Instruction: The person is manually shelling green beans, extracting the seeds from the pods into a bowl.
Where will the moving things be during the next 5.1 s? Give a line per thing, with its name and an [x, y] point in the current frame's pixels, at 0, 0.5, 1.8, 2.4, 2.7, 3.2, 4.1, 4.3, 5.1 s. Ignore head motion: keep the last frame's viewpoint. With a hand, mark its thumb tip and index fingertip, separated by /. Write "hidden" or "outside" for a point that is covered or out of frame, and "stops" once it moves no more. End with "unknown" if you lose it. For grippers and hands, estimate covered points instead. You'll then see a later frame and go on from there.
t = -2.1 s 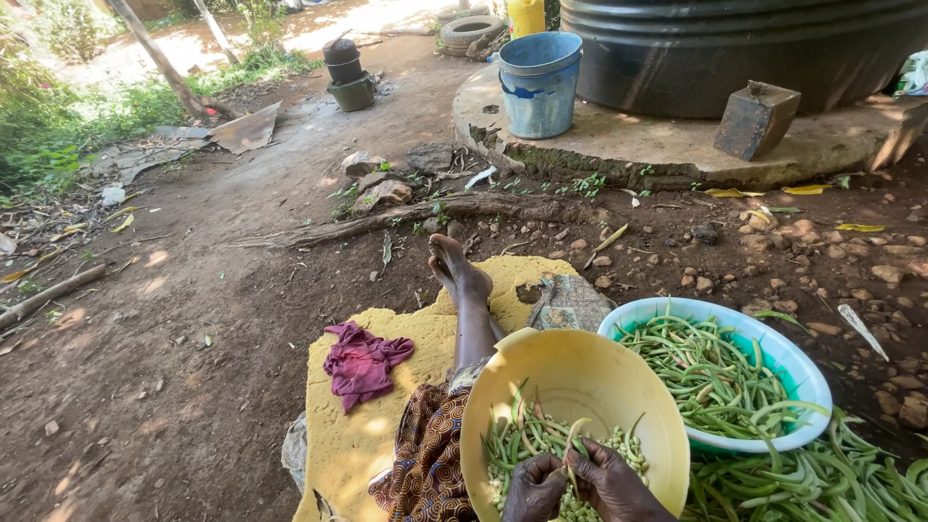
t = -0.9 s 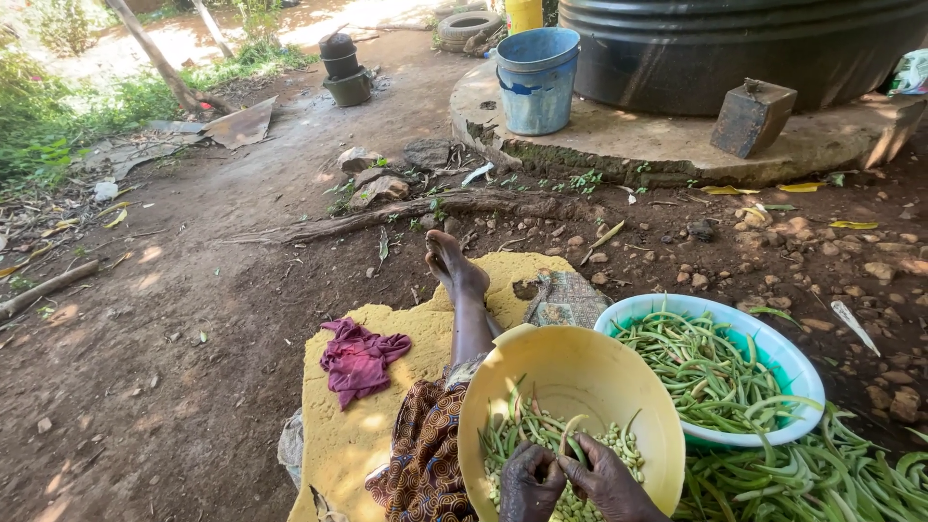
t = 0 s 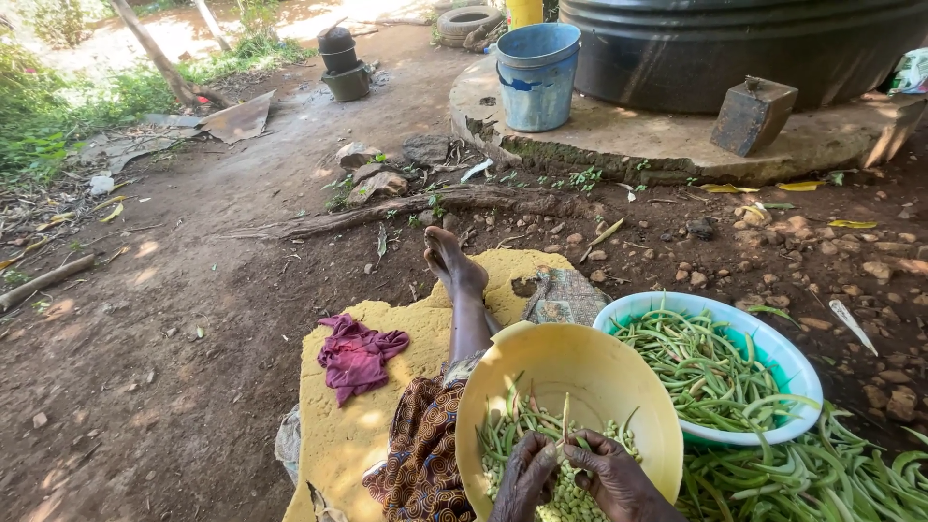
green bean pod: [564, 432] [562, 440] [581, 451] [578, 455] [579, 458] [576, 454] hidden hidden hidden
green bean pod: hidden hidden hidden hidden hidden hidden [754, 410] [615, 420] [591, 455]
left hand: [556, 448]/[553, 460] [567, 452]/[568, 462] [572, 469]/[576, 480] [559, 470]/[564, 478] [558, 465]/[557, 472] [576, 457]/[567, 477] [565, 451]/[577, 463] [591, 472]/[597, 464] [586, 475]/[585, 476]
right hand: [565, 445]/[564, 433] [568, 441]/[555, 445] [576, 445]/[579, 459] [567, 457]/[573, 462] [570, 460]/[568, 460] [576, 452]/[569, 452] [727, 412]/[724, 390] [611, 421]/[582, 429] [583, 437]/[592, 451]

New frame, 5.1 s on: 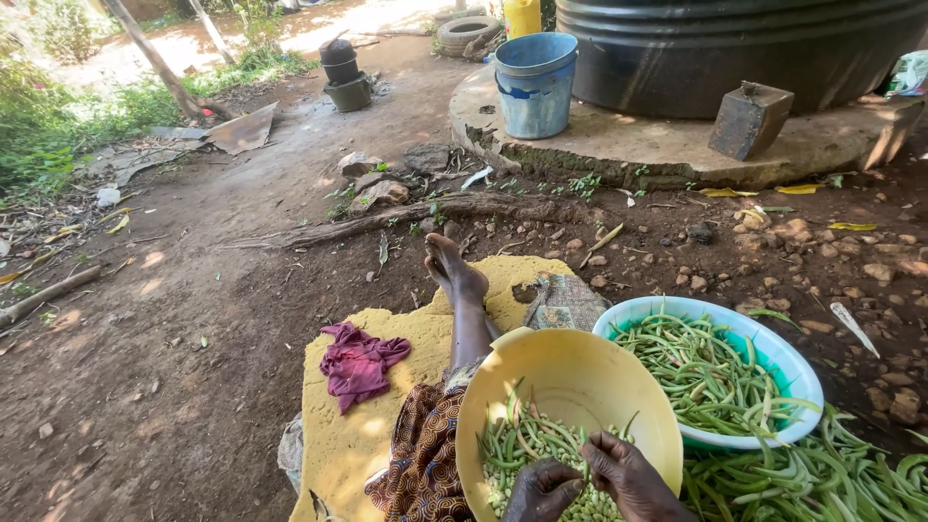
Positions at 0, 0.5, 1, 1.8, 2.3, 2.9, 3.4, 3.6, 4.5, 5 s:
green bean pod: [590, 461] [580, 457] [581, 463] [567, 461] [573, 463] [571, 472] [570, 466] [570, 468] [717, 421] hidden
left hand: [585, 481]/[584, 482] [566, 480]/[572, 491] [566, 482]/[563, 493] [577, 468]/[583, 473] [581, 474]/[569, 487] [559, 470]/[562, 481] [568, 460]/[559, 477] [575, 466]/[563, 473] [535, 446]/[550, 456] [542, 448]/[554, 470]
right hand: [582, 443]/[591, 457] [574, 453]/[585, 466] [571, 463]/[572, 468] [574, 476]/[553, 442] [575, 455]/[571, 462] [577, 454]/[574, 463] [569, 463]/[561, 457] [578, 460]/[565, 458] [735, 413]/[715, 412] [651, 452]/[628, 431]

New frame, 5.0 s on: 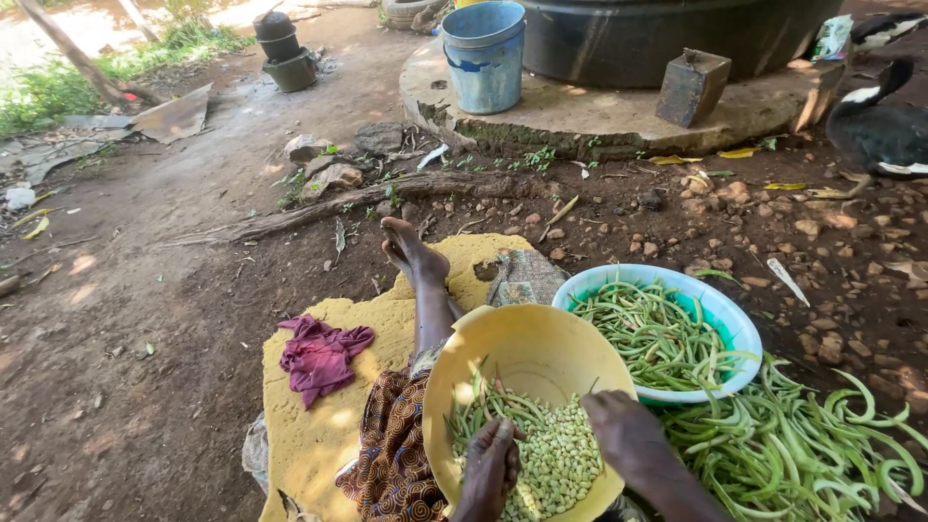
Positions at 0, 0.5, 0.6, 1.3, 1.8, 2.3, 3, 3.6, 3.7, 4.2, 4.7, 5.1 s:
left hand: [507, 422]/[520, 442] [530, 434]/[537, 441] [529, 435]/[532, 442] [543, 447]/[548, 451] [531, 457]/[536, 470] [534, 453]/[532, 466] [536, 443]/[535, 455] [518, 432]/[524, 437] [530, 431]/[527, 436] [531, 439]/[525, 452] [543, 445]/[526, 459] [538, 446]/[541, 452]
right hand: [611, 414]/[589, 397] [543, 440]/[549, 440] [536, 444]/[543, 448] [544, 421]/[552, 429] [542, 430]/[551, 440] [531, 439]/[539, 449] [538, 435]/[533, 434] [537, 434]/[531, 413] [533, 441]/[536, 415] [538, 445]/[542, 449] stops

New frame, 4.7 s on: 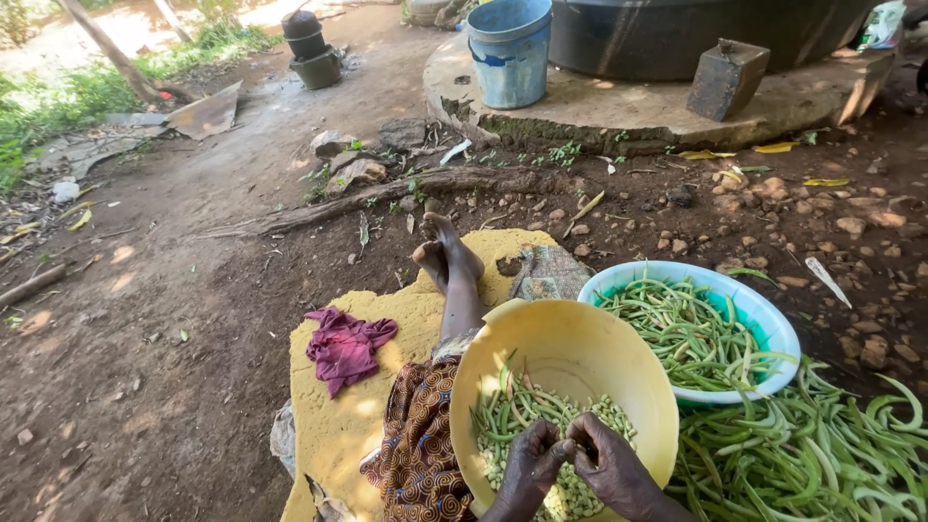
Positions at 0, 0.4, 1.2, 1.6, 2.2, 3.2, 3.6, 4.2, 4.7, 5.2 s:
green bean pod: [566, 439] [560, 440] [743, 420] hidden hidden hidden hidden hidden hidden hidden
pale green bean pod: hidden hidden hidden hidden [576, 404] [565, 419] [563, 416] [548, 419] [557, 437] [559, 420]
left hand: [573, 438]/[555, 451] [567, 439]/[570, 445] [532, 413]/[541, 432] [540, 411]/[543, 439] [565, 431]/[571, 429] [557, 447]/[561, 454] [551, 437]/[548, 453] [553, 424]/[551, 440] [549, 425]/[547, 438] [557, 432]/[554, 441]
right hand: [570, 443]/[573, 444] [572, 442]/[571, 438] [738, 388]/[749, 367] [572, 398]/[551, 388] [567, 412]/[572, 412] [557, 417]/[568, 424] [553, 429]/[557, 433] [557, 439]/[541, 409] [561, 437]/[543, 415] [560, 421]/[561, 428]

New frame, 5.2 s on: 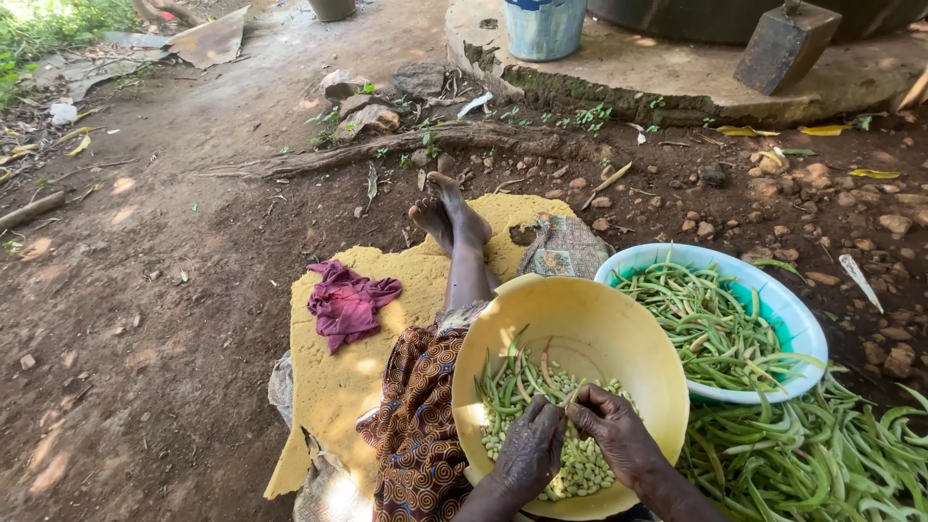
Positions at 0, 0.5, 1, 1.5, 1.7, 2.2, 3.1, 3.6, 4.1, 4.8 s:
pale green bean pod: [567, 405] [568, 398] [576, 401] [597, 386] hidden hidden hidden hidden hidden hidden
pale green bean pod: hidden hidden hidden hidden [553, 348] [568, 357] [564, 386] [558, 404] [561, 421] [544, 430]
left hand: [564, 418]/[560, 426] [554, 410]/[551, 427] [565, 424]/[564, 433] [526, 410]/[536, 413] [507, 393]/[525, 393] [536, 400]/[547, 395] [551, 414]/[547, 431] [555, 404]/[556, 405] [548, 406]/[555, 419] [543, 416]/[561, 423]
right hand: [567, 406]/[568, 413] [566, 407]/[564, 414] [582, 398]/[580, 401] [594, 358]/[591, 369] [544, 351]/[551, 355] [558, 368]/[564, 369] [551, 407]/[549, 403] [554, 410]/[542, 381] [563, 414]/[542, 387] [549, 416]/[537, 399]

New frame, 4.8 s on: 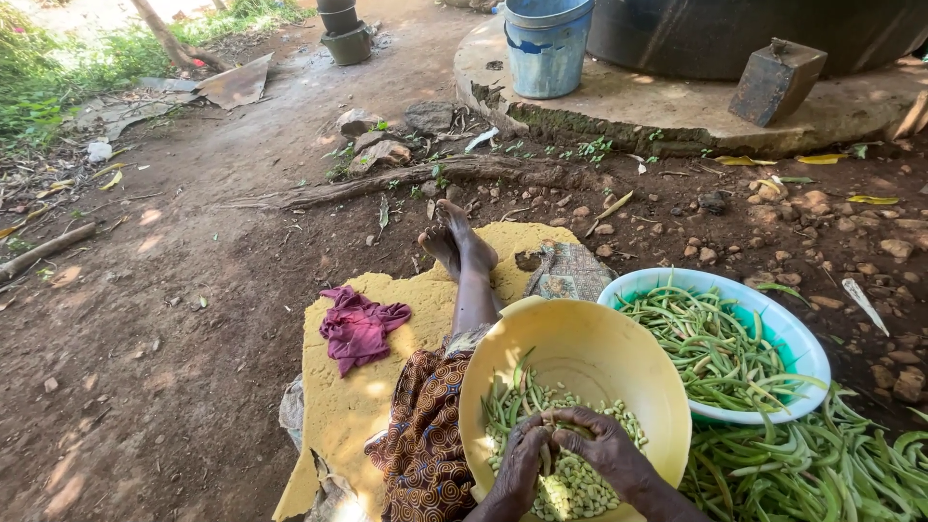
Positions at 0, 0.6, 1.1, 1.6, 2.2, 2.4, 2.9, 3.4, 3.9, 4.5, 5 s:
pale green bean pod: [548, 447] [593, 396] hidden hidden hidden hidden hidden hidden hidden hidden hidden
long green bean pod: hidden hidden [584, 403] [579, 427] [571, 445] [568, 442] [574, 431] [578, 430] [573, 437] [598, 460] [593, 464]
left hand: [547, 432]/[565, 440] [523, 406]/[539, 418] [551, 422]/[557, 420] [567, 430]/[569, 451] [571, 442]/[556, 463] [564, 442]/[555, 458] [557, 434]/[553, 448] [568, 434]/[560, 449] [550, 445]/[557, 445] [568, 430]/[566, 442] [562, 438]/[567, 452]
right hand: [552, 433]/[541, 417] [577, 401]/[578, 398] [570, 415]/[571, 401] [570, 414]/[565, 409] [574, 430]/[571, 427] [572, 429]/[566, 426] [563, 437]/[560, 431] [570, 435]/[567, 425] [560, 441]/[555, 436] [578, 421]/[581, 416] [568, 432]/[574, 439]

